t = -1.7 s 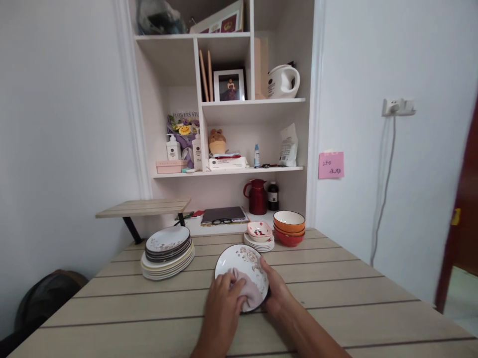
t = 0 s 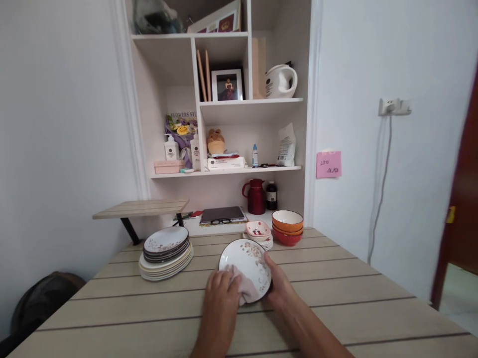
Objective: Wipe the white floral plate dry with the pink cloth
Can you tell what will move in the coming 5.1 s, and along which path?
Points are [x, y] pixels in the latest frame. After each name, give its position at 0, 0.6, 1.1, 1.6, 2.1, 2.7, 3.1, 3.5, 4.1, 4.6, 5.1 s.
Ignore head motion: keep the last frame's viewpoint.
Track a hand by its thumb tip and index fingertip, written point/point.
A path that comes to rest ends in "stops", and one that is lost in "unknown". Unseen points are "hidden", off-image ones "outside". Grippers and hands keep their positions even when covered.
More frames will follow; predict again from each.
white floral plate: [245, 271] [229, 298] [239, 281] [227, 297] [235, 286] [234, 290] [234, 290] [228, 301] [238, 286] [232, 292] [240, 280]
pink cloth: [243, 285] [230, 276] [250, 290] [223, 277] [252, 294] [220, 281] [250, 293] [220, 277] [232, 281] [250, 298] [228, 280]
left hand: [231, 294]/[241, 279] [218, 283]/[225, 266] [239, 298]/[251, 281] [213, 284]/[219, 266] [238, 303]/[252, 281] [212, 289]/[218, 271] [232, 301]/[248, 279] [210, 285]/[216, 267] [223, 291]/[233, 269] [237, 300]/[255, 283] [218, 286]/[228, 272]
right hand: [259, 253]/[244, 257] [242, 264]/[229, 274] [252, 257]/[239, 266] [242, 265]/[230, 274] [250, 260]/[237, 270] [247, 264]/[235, 271] [248, 262]/[237, 271] [241, 269]/[230, 279] [249, 262]/[237, 269] [246, 263]/[236, 273] [253, 260]/[240, 265]

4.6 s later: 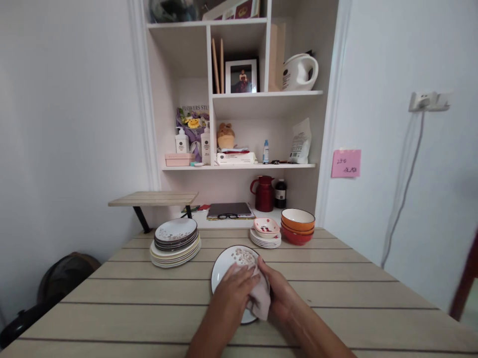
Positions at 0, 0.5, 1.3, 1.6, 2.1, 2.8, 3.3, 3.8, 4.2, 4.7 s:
white floral plate: [240, 284] [247, 274] [238, 285] [250, 271] [236, 287] [249, 271] [234, 292] [245, 274] [236, 288] [243, 277]
pink cloth: [258, 291] [236, 273] [234, 266] [249, 278] [252, 284] [259, 285] [241, 270] [257, 283] [243, 272] [257, 286]
left hand: [244, 292]/[263, 277] [226, 277]/[235, 264] [222, 272]/[229, 256] [235, 283]/[244, 266] [248, 282]/[253, 277] [249, 287]/[257, 282] [229, 273]/[237, 264] [246, 286]/[255, 275] [232, 276]/[239, 263] [246, 288]/[257, 274]
right hand: [254, 257]/[244, 266] [262, 255]/[247, 259] [253, 258]/[239, 264] [266, 252]/[250, 256] [253, 258]/[238, 263] [266, 250]/[248, 256] [249, 262]/[234, 269] [262, 254]/[245, 259] [251, 261]/[235, 266] [261, 254]/[244, 259]

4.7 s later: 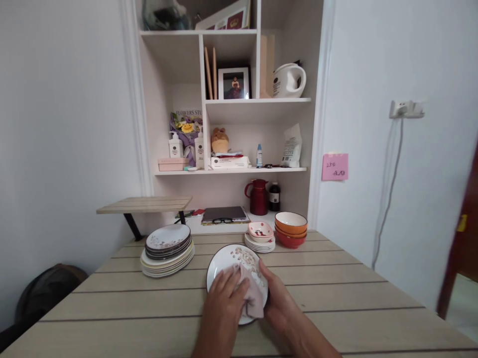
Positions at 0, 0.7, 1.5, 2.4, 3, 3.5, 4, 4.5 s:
white floral plate: [237, 283] [244, 278] [241, 280] [228, 297] [235, 284] [233, 289] [235, 283] [236, 289]
left hand: [240, 295]/[250, 281] [232, 294]/[243, 281] [235, 296]/[247, 285] [238, 291]/[246, 278] [250, 297]/[258, 287] [251, 297]/[258, 285] [253, 293]/[260, 283] [253, 300]/[258, 285]
right hand: [255, 259]/[238, 265] [260, 259]/[244, 262] [258, 259]/[241, 263] [245, 269]/[230, 273] [253, 264]/[241, 271] [250, 268]/[238, 272] [253, 265]/[242, 268] [251, 269]/[242, 273]

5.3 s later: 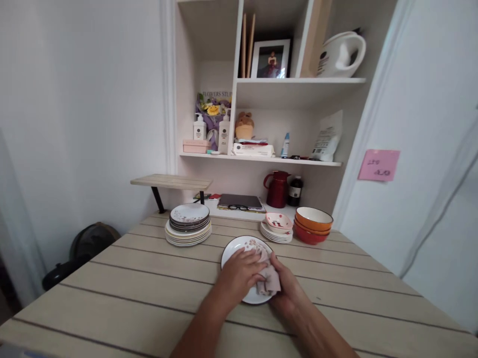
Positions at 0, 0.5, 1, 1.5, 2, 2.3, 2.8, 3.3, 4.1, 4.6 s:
white floral plate: [248, 270] [250, 267] [247, 272] [260, 261] [246, 274] [256, 264] [246, 274] [250, 271] [254, 268] [243, 279]
pink cloth: [267, 276] [265, 267] [269, 275] [255, 265] [254, 256] [254, 267] [251, 258] [261, 276] [266, 279] [241, 258]
left hand: [263, 279]/[270, 267] [254, 271]/[261, 256] [262, 283]/[269, 268] [245, 270]/[253, 262] [243, 258]/[251, 250] [245, 270]/[254, 260] [239, 263]/[247, 246] [247, 276]/[258, 260] [255, 281]/[267, 267] [230, 262]/[240, 250]
right hand: [265, 254]/[256, 256] [270, 248]/[255, 250] [268, 249]/[251, 252] [278, 246]/[261, 247] [264, 251]/[247, 254] [275, 247]/[259, 248] [265, 250]/[248, 254] [269, 249]/[252, 253] [271, 249]/[255, 254] [261, 253]/[247, 257]

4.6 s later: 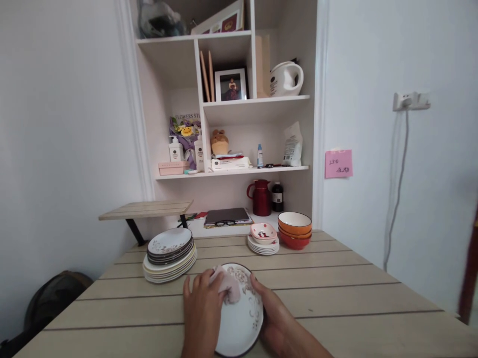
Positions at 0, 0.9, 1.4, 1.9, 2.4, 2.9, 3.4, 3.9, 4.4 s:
white floral plate: [231, 309] [229, 310] [227, 313] [237, 300] [227, 314] [238, 299] [226, 311] [238, 300] [234, 307]
pink cloth: [227, 284] [222, 287] [250, 312] [227, 293] [249, 310] [229, 296] [251, 314] [232, 297] [233, 291]
left hand: [215, 291]/[225, 275] [208, 293]/[219, 275] [238, 311]/[251, 291] [212, 301]/[224, 283] [235, 309]/[250, 288] [214, 303]/[226, 284] [237, 308]/[249, 294] [213, 304]/[226, 283] [219, 298]/[230, 280]
right hand: [247, 273]/[232, 281] [245, 275]/[230, 285] [245, 276]/[233, 288] [252, 270]/[238, 277] [243, 276]/[231, 288] [254, 269]/[239, 276] [242, 278]/[230, 291] [253, 271]/[238, 276] [248, 274]/[234, 282]

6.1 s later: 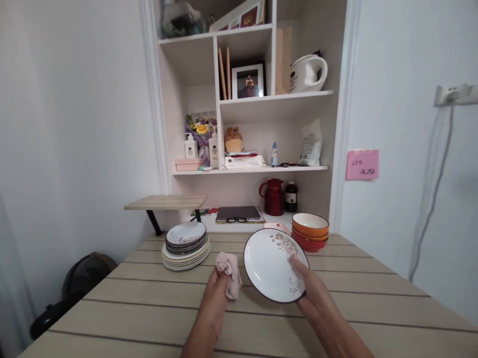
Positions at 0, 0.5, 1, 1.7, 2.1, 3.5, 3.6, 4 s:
white floral plate: [276, 266] [272, 271] [267, 274] [277, 265] [261, 279] [252, 294] [252, 293] [259, 282]
pink cloth: [229, 273] [237, 276] [243, 288] [248, 298] [265, 298] [273, 295] [272, 290] [266, 268]
left hand: [230, 268]/[229, 260] [229, 263]/[239, 253] [246, 272]/[247, 267] [253, 286]/[249, 276] [257, 309]/[258, 272] [268, 299]/[279, 292] [266, 292]/[278, 285] [253, 273]/[265, 263]
right hand: [287, 258]/[282, 254] [282, 257]/[277, 253] [279, 261]/[275, 260] [291, 258]/[283, 256] [276, 265]/[264, 265] [270, 265]/[254, 275] [271, 265]/[254, 273] [276, 259]/[261, 263]

